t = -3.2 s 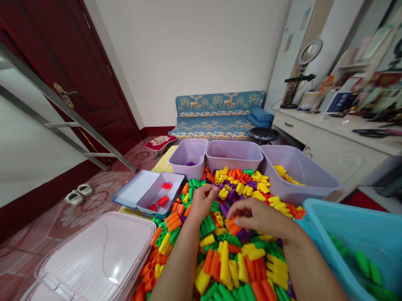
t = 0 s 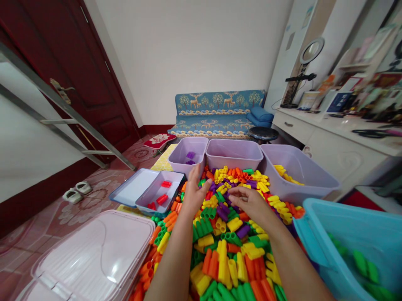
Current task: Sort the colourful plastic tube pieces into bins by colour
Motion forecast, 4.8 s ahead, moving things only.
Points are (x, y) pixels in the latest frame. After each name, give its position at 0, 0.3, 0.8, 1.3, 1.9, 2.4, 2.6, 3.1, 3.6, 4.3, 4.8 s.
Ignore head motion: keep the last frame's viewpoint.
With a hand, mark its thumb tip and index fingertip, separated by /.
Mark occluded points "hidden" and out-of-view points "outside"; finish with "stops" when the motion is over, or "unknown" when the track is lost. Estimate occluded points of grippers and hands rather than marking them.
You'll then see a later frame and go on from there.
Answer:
purple tube piece: hidden hidden (229, 203) (229, 195) (225, 192) (222, 190) (219, 192) (209, 179) (176, 162) (191, 163) (191, 163)
right hand: (230, 197)/(227, 193) (234, 202)/(235, 196) (234, 212)/(225, 188) (228, 200)/(224, 187) (228, 191)/(227, 196) (234, 191)/(232, 187) (233, 193)/(230, 188) (232, 193)/(231, 192) (230, 195)/(228, 193) (236, 194)/(234, 192) (243, 197)/(239, 190)

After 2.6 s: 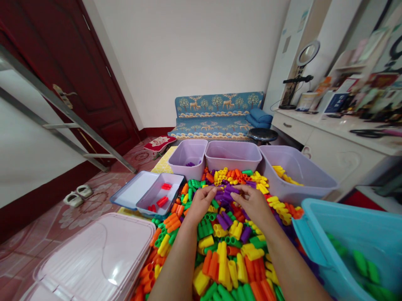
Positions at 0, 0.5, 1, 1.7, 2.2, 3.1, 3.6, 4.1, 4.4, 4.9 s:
purple tube piece: (219, 193) (209, 180) (176, 164) (191, 165) (191, 165) hidden hidden hidden hidden hidden
purple tube piece: (233, 190) (232, 190) (229, 192) (235, 192) (232, 193) (226, 195) (219, 202) (201, 174) (191, 159) (191, 159)
left hand: (219, 188)/(223, 190) (206, 180)/(206, 176) (179, 177)/(172, 165) (216, 190)/(216, 187) (229, 217)/(227, 200) (231, 208)/(230, 188) (216, 210)/(224, 198) (211, 190)/(208, 180) (221, 216)/(216, 199) (221, 208)/(223, 194)
right hand: (232, 194)/(230, 189) (232, 195)/(230, 194) (229, 196)/(227, 194) (235, 195)/(234, 194) (242, 198)/(239, 192) (230, 200)/(227, 191) (230, 196)/(228, 191) (231, 197)/(229, 195) (228, 213)/(228, 204) (226, 210)/(224, 196)

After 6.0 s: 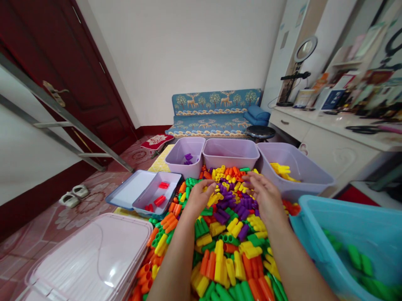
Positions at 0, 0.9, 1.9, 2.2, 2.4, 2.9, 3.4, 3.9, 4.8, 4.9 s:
yellow tube piece: (212, 199) (217, 193) (279, 167) hidden hidden hidden hidden hidden hidden hidden
purple tube piece: hidden hidden hidden hidden hidden (229, 200) (228, 201) (224, 195) (229, 189) (227, 190)
left hand: (216, 183)/(217, 184) (224, 200)/(225, 184) (221, 207)/(220, 191) (223, 209)/(220, 189) (223, 209)/(217, 191) (227, 210)/(220, 187) (228, 212)/(221, 186) (228, 205)/(222, 179) (226, 199)/(226, 184) (227, 198)/(227, 185)
right hand: (251, 177)/(249, 174) (223, 204)/(221, 188) (263, 174)/(292, 164) (241, 186)/(244, 176) (233, 202)/(235, 190) (230, 206)/(231, 188) (230, 210)/(226, 191) (226, 206)/(220, 183) (226, 193)/(228, 190) (226, 193)/(228, 192)

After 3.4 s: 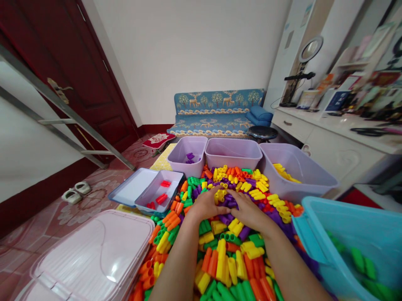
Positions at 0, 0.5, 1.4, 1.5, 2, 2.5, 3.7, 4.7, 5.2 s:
purple tube piece: (230, 201) (226, 195) (231, 189) (230, 190) (218, 197) (196, 160) hidden hidden hidden
red tube piece: hidden hidden hidden hidden hidden hidden hidden (221, 187) (229, 195)
red tube piece: hidden hidden hidden hidden hidden hidden hidden (228, 184) (235, 191)
left hand: (230, 212)/(223, 185) (230, 205)/(224, 179) (229, 199)/(229, 184) (230, 198)/(229, 185) (220, 202)/(224, 194) (205, 174)/(200, 167) (221, 207)/(220, 196) (224, 196)/(224, 176) (218, 186)/(222, 176)
right hand: (232, 209)/(228, 190) (228, 206)/(222, 183) (228, 193)/(230, 190) (228, 193)/(230, 192) (230, 195)/(233, 199) (230, 197)/(232, 201) (224, 201)/(228, 202) (228, 194)/(227, 189) (236, 190)/(245, 196)

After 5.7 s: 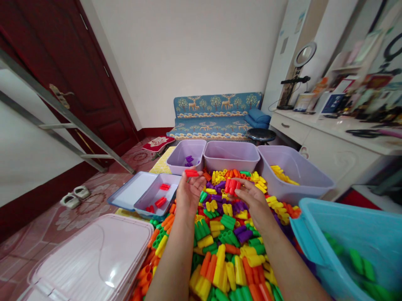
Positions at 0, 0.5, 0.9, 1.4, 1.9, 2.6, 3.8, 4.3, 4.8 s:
red tube piece: (192, 173) (171, 189) (156, 201) stops
red tube piece: (232, 186) (235, 182) (226, 190) (200, 178) (167, 185) (167, 192) stops
green tube piece: hidden hidden hidden hidden hidden hidden hidden (216, 194) (209, 190)
left hand: (186, 172)/(194, 169) (154, 192)/(165, 178) (221, 190)/(219, 175) (206, 179)/(203, 177) (159, 187)/(163, 182) (198, 189)/(195, 180) (211, 201)/(206, 189) (222, 199)/(225, 192) (212, 186)/(209, 181)
right hand: (236, 189)/(233, 180) (237, 186)/(236, 178) (227, 193)/(226, 193) (227, 192)/(225, 193) (234, 187)/(232, 187) (235, 187)/(233, 188) (230, 206)/(230, 197) (224, 210)/(221, 193) (232, 201)/(229, 192)

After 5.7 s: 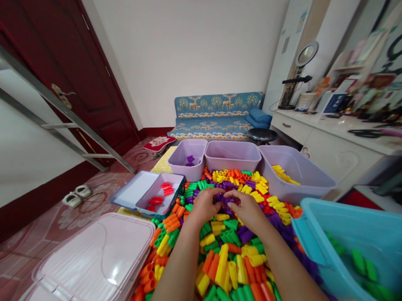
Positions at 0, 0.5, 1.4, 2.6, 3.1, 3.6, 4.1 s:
purple tube piece: (225, 200) (226, 195) (220, 192) (190, 159) stops
left hand: (219, 203)/(226, 192) (225, 203)/(230, 190) (219, 197)/(221, 191) (224, 210)/(224, 183) (216, 201)/(222, 192) (222, 209)/(226, 196) (220, 201)/(225, 200)
right hand: (231, 203)/(224, 197) (233, 199)/(228, 190) (230, 193)/(230, 187) (235, 208)/(228, 188) (235, 200)/(233, 191) (228, 211)/(224, 193) (228, 210)/(223, 200)

